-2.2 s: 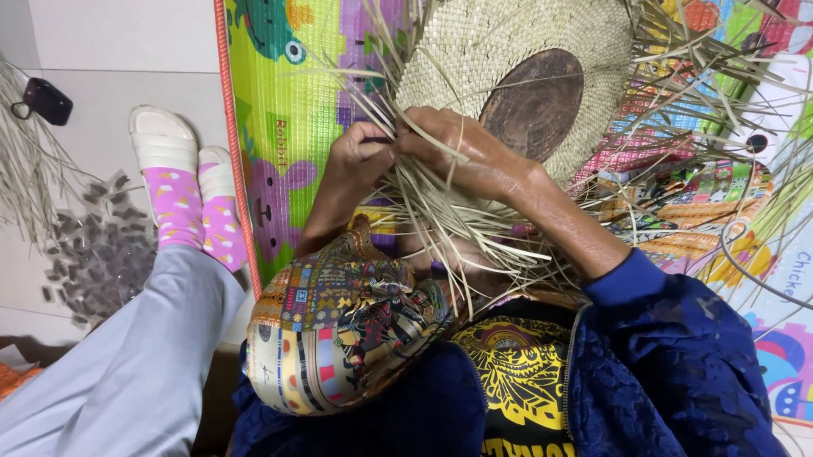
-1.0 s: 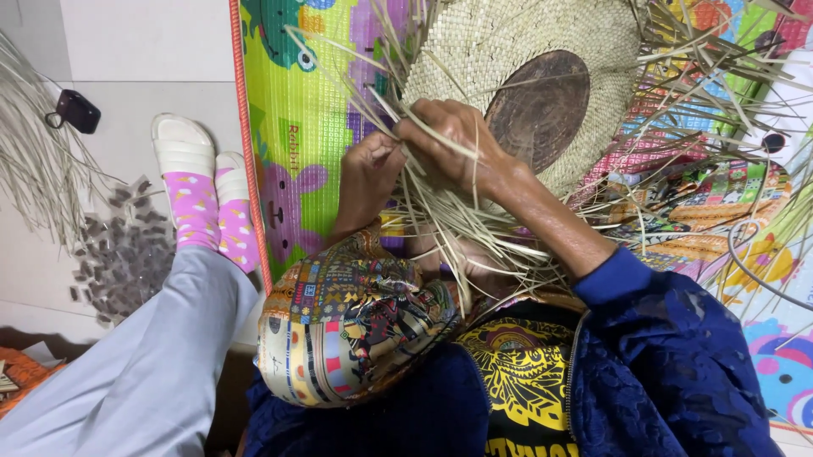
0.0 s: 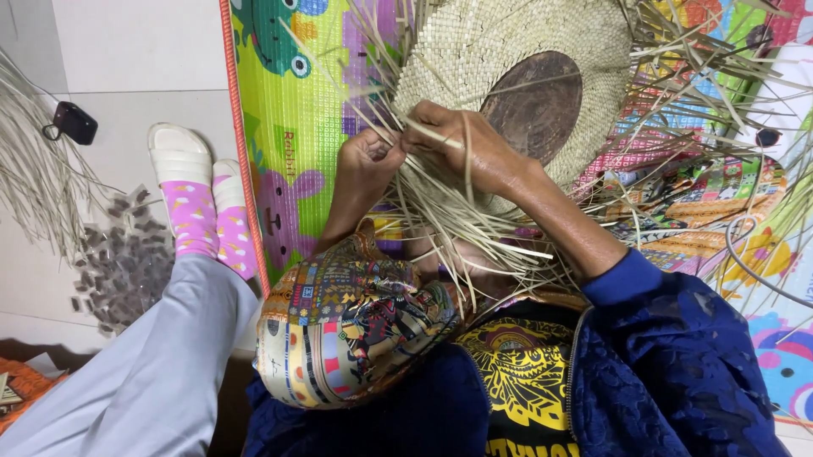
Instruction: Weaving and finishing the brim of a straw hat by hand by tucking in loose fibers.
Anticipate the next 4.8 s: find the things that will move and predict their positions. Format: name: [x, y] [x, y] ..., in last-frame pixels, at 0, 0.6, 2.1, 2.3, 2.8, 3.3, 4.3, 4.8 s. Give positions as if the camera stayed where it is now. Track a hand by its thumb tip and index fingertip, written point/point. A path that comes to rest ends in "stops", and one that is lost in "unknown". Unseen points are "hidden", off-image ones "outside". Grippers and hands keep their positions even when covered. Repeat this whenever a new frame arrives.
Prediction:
left hand: [402, 147]/[401, 150] [402, 152]/[391, 164] [399, 141]/[397, 160] [401, 143]/[400, 157] [398, 144]/[397, 155] [401, 145]/[396, 160] [409, 146]/[397, 172] [421, 149]/[425, 138]
right hand: [409, 142]/[413, 142] [425, 134]/[420, 120] [485, 207]/[488, 223] [507, 215]/[522, 239] [539, 223]/[552, 244] [556, 198]/[574, 227] [424, 196]/[429, 180] [429, 158]/[424, 140]

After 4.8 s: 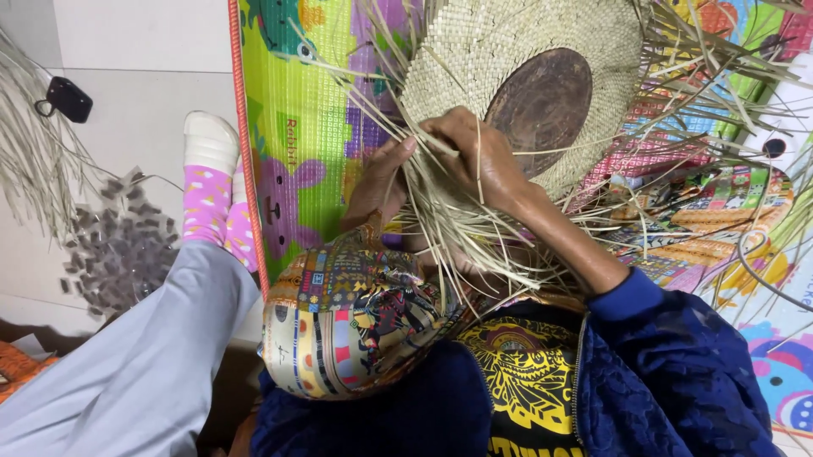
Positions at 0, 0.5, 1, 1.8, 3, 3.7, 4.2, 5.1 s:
left hand: [424, 139]/[427, 129] [409, 145]/[398, 153] [413, 143]/[407, 156] [394, 164]/[403, 158] [402, 150]/[412, 148] [398, 144]/[391, 132] [404, 147]/[397, 136] [408, 150]/[396, 135]
right hand: [431, 149]/[427, 131] [419, 148]/[410, 133] [421, 144]/[426, 141] [361, 230]/[350, 225] [408, 130]/[413, 131] [438, 160]/[440, 158] [403, 132]/[406, 135] [412, 135]/[410, 132]

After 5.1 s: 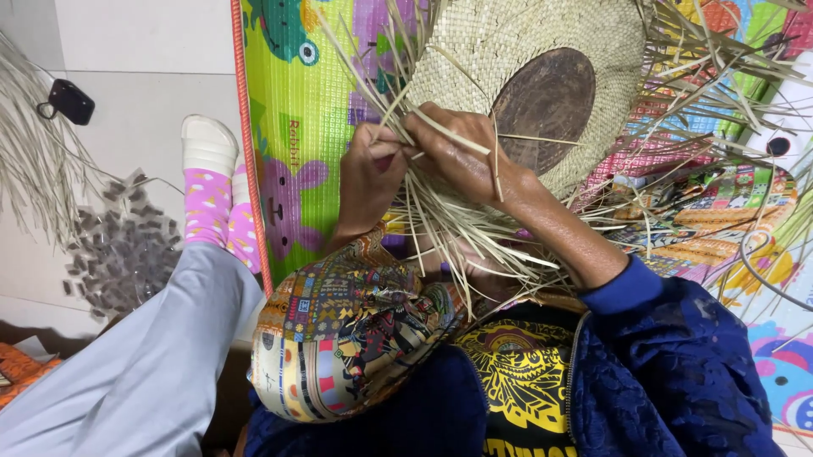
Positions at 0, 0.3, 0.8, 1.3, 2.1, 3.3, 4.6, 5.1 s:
left hand: [411, 150]/[398, 135] [402, 154]/[398, 139] [411, 139]/[394, 126] [404, 149]/[400, 139] [403, 146]/[403, 141] [406, 145]/[404, 150] [416, 136]/[406, 144] [418, 134]/[412, 130]
right hand: [415, 134]/[412, 131] [417, 142]/[449, 147] [410, 139]/[401, 146] [409, 135]/[413, 120] [393, 129]/[396, 127] [405, 121]/[407, 122] [410, 134]/[414, 128] [421, 103]/[415, 123]

